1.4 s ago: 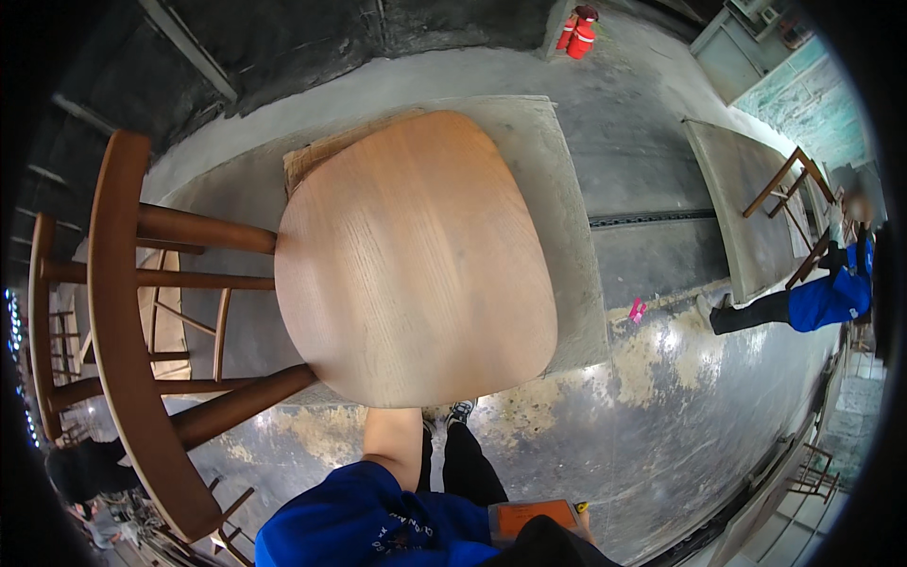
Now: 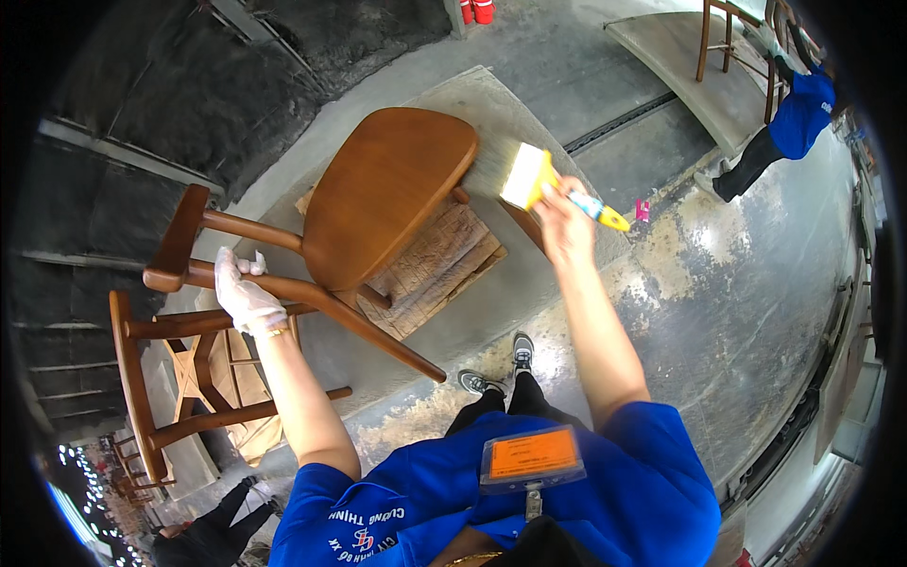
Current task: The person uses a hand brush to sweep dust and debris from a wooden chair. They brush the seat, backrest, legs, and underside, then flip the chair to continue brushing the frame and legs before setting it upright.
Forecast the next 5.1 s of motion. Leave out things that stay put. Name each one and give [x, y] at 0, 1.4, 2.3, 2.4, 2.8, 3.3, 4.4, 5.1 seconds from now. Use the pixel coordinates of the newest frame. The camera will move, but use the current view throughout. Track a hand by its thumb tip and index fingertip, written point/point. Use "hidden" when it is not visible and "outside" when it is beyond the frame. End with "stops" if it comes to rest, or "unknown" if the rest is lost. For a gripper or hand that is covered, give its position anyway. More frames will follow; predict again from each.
yellow-handled brush: [536, 180] [420, 164] [414, 353] [452, 382] [380, 314] [604, 382] [658, 337] [674, 354]
wooden chair with solid seat: [376, 206] [353, 179] [367, 163] [368, 165] [372, 170] [382, 198] [474, 135] [545, 108]
left hand: [224, 254]/[233, 256] [211, 205]/[217, 215] [218, 191]/[231, 198] [222, 190]/[235, 196] [230, 194]/[243, 201] [261, 230]/[265, 229] [546, 54]/[538, 73] [653, 99]/[642, 100]
right hand: [547, 190]/[563, 194] [411, 179]/[415, 185] [423, 366]/[420, 367] [463, 391]/[456, 394] [392, 324]/[396, 326] [595, 383]/[595, 374] [658, 331]/[662, 337] [673, 359]/[675, 356]

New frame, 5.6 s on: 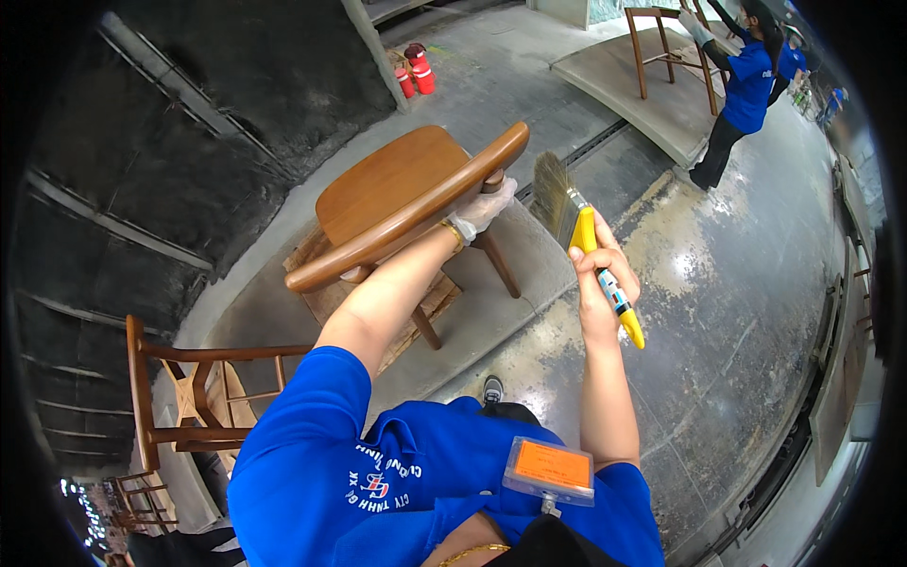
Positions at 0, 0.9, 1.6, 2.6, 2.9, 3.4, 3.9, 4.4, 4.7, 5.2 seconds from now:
yellow-handled brush: [587, 241] [423, 260] [442, 280] [553, 197] [547, 228] [505, 166] [485, 139] [412, 152] [398, 149] [465, 307]
wooden chair with solid seat: [397, 198] [390, 211] [390, 211] [425, 161] [411, 144] [389, 140] [381, 135] [373, 133] [372, 132] [380, 133]
left hand: [501, 182]/[497, 191] [345, 474]/[343, 471] [354, 454]/[352, 451] [340, 169]/[358, 196] [307, 102]/[322, 124] [291, 72]/[298, 77] [294, 64]/[296, 71] [294, 57]/[296, 70] [297, 53]/[299, 66] [301, 49]/[306, 58]
right hand: [572, 248]/[580, 265] [411, 274]/[409, 289] [436, 282]/[449, 287] [560, 202]/[572, 207] [547, 226]/[558, 229] [503, 169]/[512, 173] [475, 138]/[484, 133] [416, 164]/[414, 168] [398, 162]/[403, 162] [471, 319]/[474, 316]

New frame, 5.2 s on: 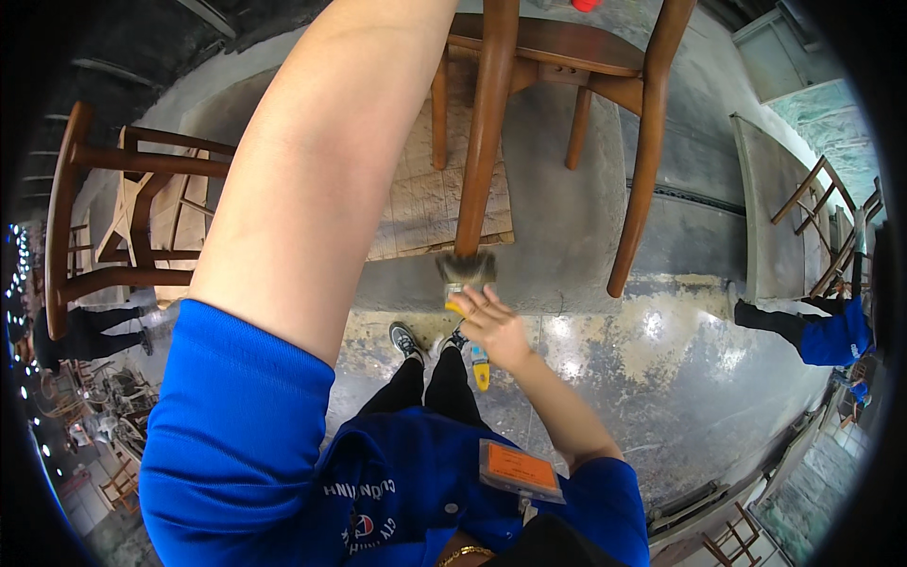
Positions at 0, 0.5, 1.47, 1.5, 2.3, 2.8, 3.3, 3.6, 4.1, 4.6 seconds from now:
yellow-handled brush: [471, 308] [477, 301] hidden hidden hidden hidden [551, 418] [618, 354] [593, 323] [648, 242]
wooden chair with solid seat: [546, 50] [577, 70] [580, 102] [567, 100] [488, 150] [508, 131] [488, 134] [491, 162] [508, 82] [516, 74]
right hand: [467, 325]/[472, 327] [471, 313]/[471, 316] [550, 439]/[552, 443] [546, 442]/[549, 447] [568, 404]/[569, 408] [557, 416]/[558, 418] [542, 410]/[547, 419] [616, 352]/[622, 357] [603, 320]/[609, 327] [653, 238]/[658, 244]

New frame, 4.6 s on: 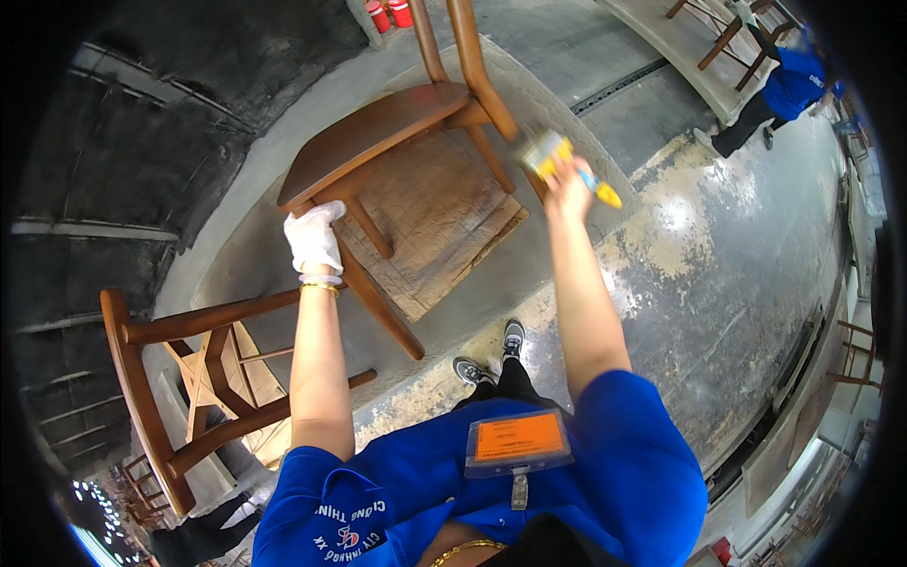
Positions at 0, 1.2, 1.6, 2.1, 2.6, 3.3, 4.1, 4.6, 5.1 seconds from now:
yellow-handled brush: [561, 163] [440, 368] [525, 366] [617, 383] [561, 337] [574, 322] [238, 403] [459, 396] [500, 431]
wooden chair with solid seat: [380, 139] [377, 206] [403, 237] [364, 157] [361, 186] [351, 225] stops
seatless wooden chair frame with cross brace: [210, 378] [210, 378] [210, 378] [210, 378] [210, 378] [210, 378] [201, 387] [232, 326] [250, 347]
left hand: [327, 209]/[339, 210] [326, 243]/[329, 233] [373, 303]/[363, 287] [294, 197]/[298, 195] [301, 220]/[302, 218] [324, 337]/[320, 333] [240, 408]/[234, 384] [183, 336]/[201, 336] [192, 346]/[207, 339]
right hand: [562, 157]/[569, 158] [448, 383]/[447, 384] [524, 372]/[516, 364] [605, 390]/[615, 391] [566, 340]/[562, 343] [564, 328]/[565, 329] [247, 410]/[262, 420] [460, 397]/[470, 404] [500, 430]/[503, 434]

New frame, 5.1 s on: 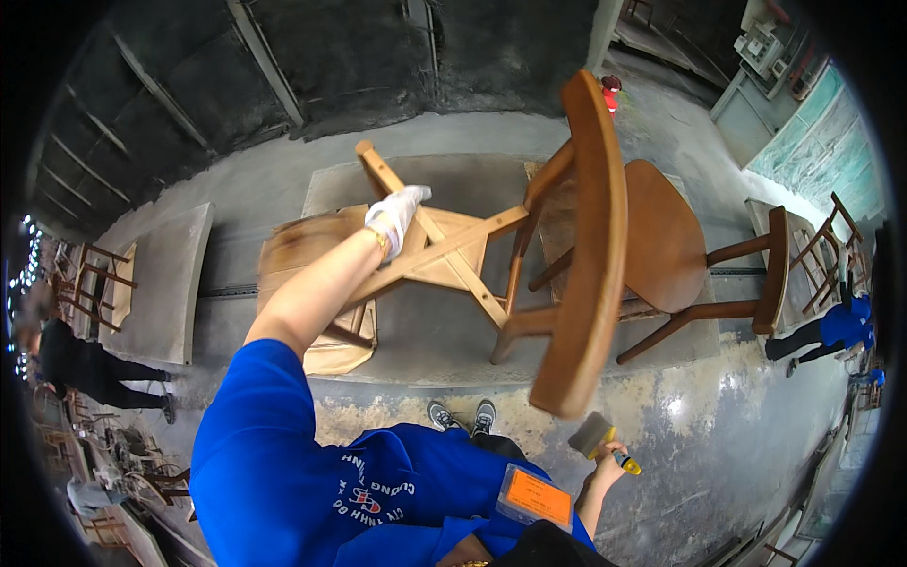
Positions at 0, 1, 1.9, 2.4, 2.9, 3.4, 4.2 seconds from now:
yellow-handled brush: [605, 445] [617, 381] [558, 183] [281, 143] [405, 99] [409, 87] [371, 203]
seatless wooden chair frame with cross brace: [446, 248] [381, 240] [414, 233] [421, 230] [425, 232] [419, 234] [420, 245]
left hand: [429, 192]/[416, 202] [324, 261]/[341, 255] [358, 315]/[328, 291] [367, 328]/[358, 311] stops
right hand: [603, 445]/[608, 447] [610, 383]/[616, 385] [542, 180]/[545, 188] [278, 158]/[283, 170] [402, 113]/[395, 115] [407, 106]/[394, 107] [378, 213]/[379, 217]

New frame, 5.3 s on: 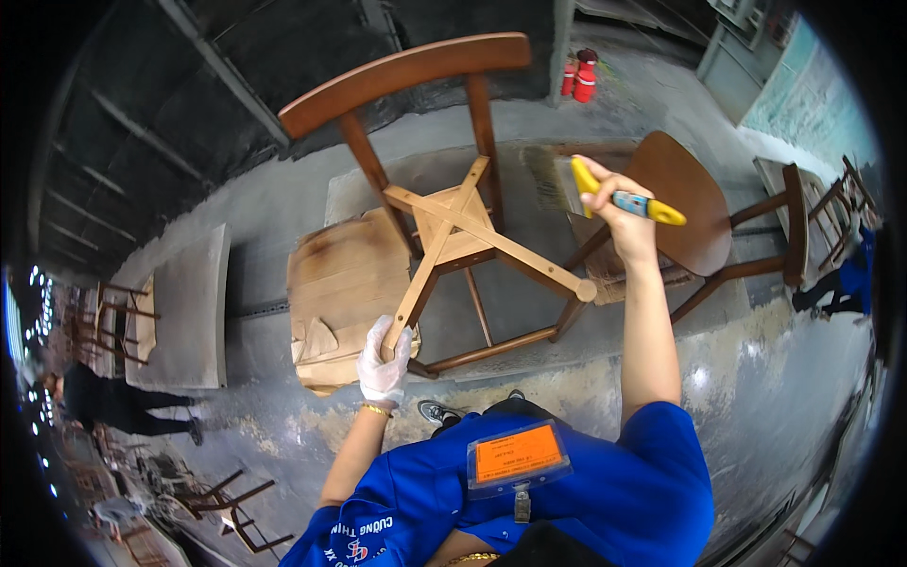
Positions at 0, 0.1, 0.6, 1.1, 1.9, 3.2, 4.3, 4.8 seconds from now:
yellow-handled brush: [602, 194] [650, 204] [601, 267] [605, 265] [612, 312] [454, 223] [439, 388] [450, 330]
seatless wooden chair frame with cross brace: [453, 223] [456, 219] [452, 173] [452, 150] [426, 144] [418, 170] [428, 184] [431, 186]
left hand: [403, 334]/[387, 321] [408, 333]/[391, 317] [362, 225]/[354, 216] [355, 175]/[347, 171] [341, 136]/[337, 136] [316, 108]/[351, 137] [367, 116]/[381, 139] [373, 120]/[377, 146]
right hand: [585, 199]/[598, 205] [645, 207]/[659, 216] [603, 266]/[614, 270] [604, 273]/[615, 278] [600, 311]/[601, 317] [445, 233]/[452, 246] [437, 396]/[437, 400] [454, 337]/[452, 345]

